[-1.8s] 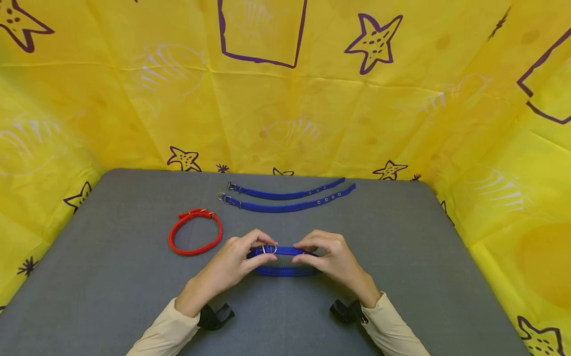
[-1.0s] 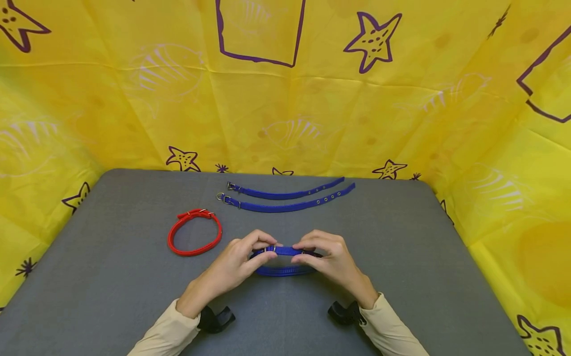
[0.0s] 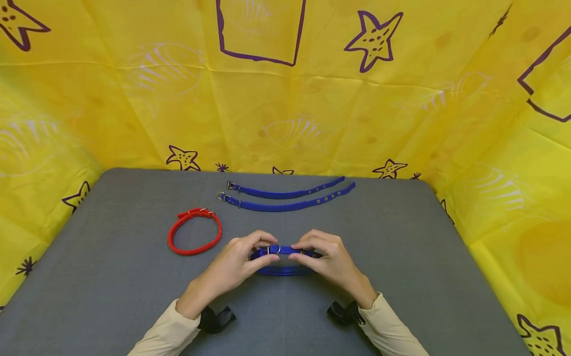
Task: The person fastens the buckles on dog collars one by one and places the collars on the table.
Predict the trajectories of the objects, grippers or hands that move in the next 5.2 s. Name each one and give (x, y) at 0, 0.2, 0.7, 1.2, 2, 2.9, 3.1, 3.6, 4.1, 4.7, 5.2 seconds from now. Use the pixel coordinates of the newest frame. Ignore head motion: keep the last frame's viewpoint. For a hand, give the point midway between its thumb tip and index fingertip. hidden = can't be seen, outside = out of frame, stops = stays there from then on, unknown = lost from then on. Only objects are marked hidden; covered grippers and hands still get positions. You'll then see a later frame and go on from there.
left hand: (275, 254) (273, 256) (268, 250) (271, 252) (274, 255) (274, 256) (272, 254) (260, 247) (269, 250) (262, 254) (269, 259)

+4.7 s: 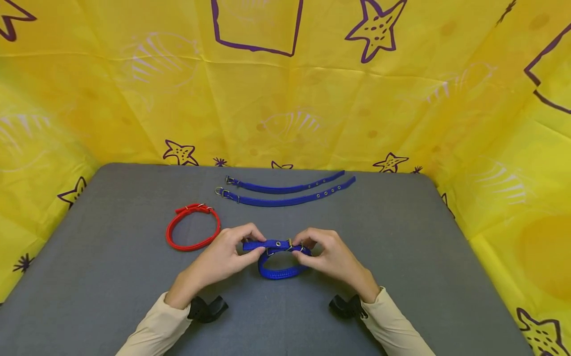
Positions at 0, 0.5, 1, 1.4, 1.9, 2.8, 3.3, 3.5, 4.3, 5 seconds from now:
left hand: (261, 251) (268, 255) (266, 261) (266, 260) (264, 263) (267, 264) (269, 261) (271, 260) (271, 257) (276, 256)

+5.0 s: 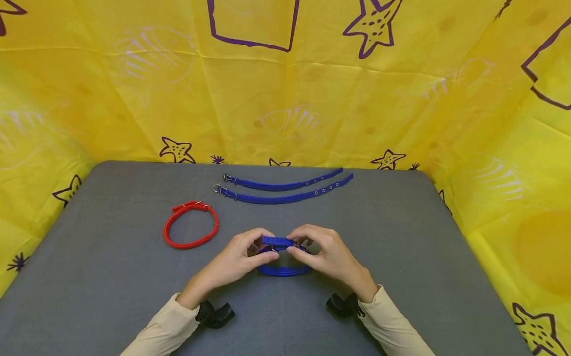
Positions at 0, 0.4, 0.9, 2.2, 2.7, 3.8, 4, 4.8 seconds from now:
blue dog collar: (283, 258) (278, 256) (275, 258) (277, 262) (276, 262) (267, 256) stops
left hand: (274, 253) (275, 249) (274, 246) (280, 251) (277, 251) (269, 239) (269, 239) (255, 240)

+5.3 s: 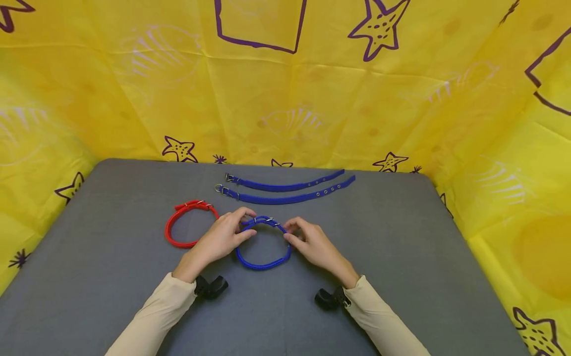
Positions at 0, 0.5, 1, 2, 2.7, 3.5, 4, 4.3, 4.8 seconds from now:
blue dog collar: (263, 242) (252, 229) stops
blue dog collar: (285, 201) (285, 201) (285, 201) (286, 203) (287, 206) (288, 215) (288, 234) (288, 246) (290, 255)
left hand: (251, 225) (240, 212) (231, 200) (223, 190) (223, 193) (219, 185) (225, 192) (229, 197) (236, 203)
right hand: (280, 233) (273, 223) (299, 212) (334, 191) (340, 196) (343, 201) (343, 209) (340, 215) (333, 219)

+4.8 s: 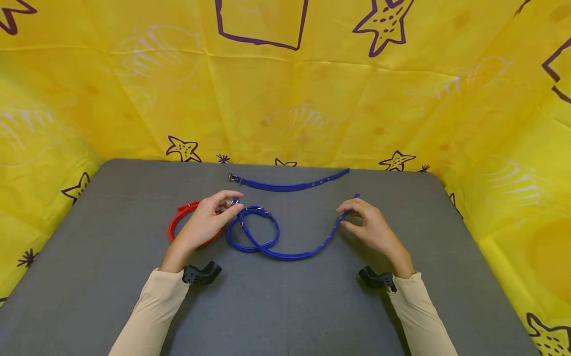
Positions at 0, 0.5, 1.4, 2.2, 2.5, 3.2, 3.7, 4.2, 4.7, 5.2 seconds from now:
blue dog collar: (293, 257) (293, 255) (290, 266) (290, 271) (290, 271) (291, 269) (290, 260) (291, 254) stops
left hand: (239, 203) (239, 204) (241, 206) (253, 210) (255, 214) (267, 226) (274, 231) (277, 232) (279, 233) (282, 238)
right hand: (338, 219) (340, 203) (326, 216) (316, 225) (315, 226) (304, 236) (301, 239) (299, 240) (298, 241) (296, 244)

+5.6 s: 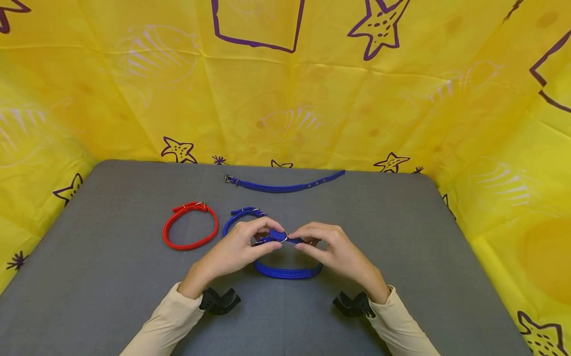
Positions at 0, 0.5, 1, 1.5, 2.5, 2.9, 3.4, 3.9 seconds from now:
left hand: (279, 240) (280, 243) (272, 242) (275, 242) (273, 240) (273, 240) (264, 237) (276, 243)

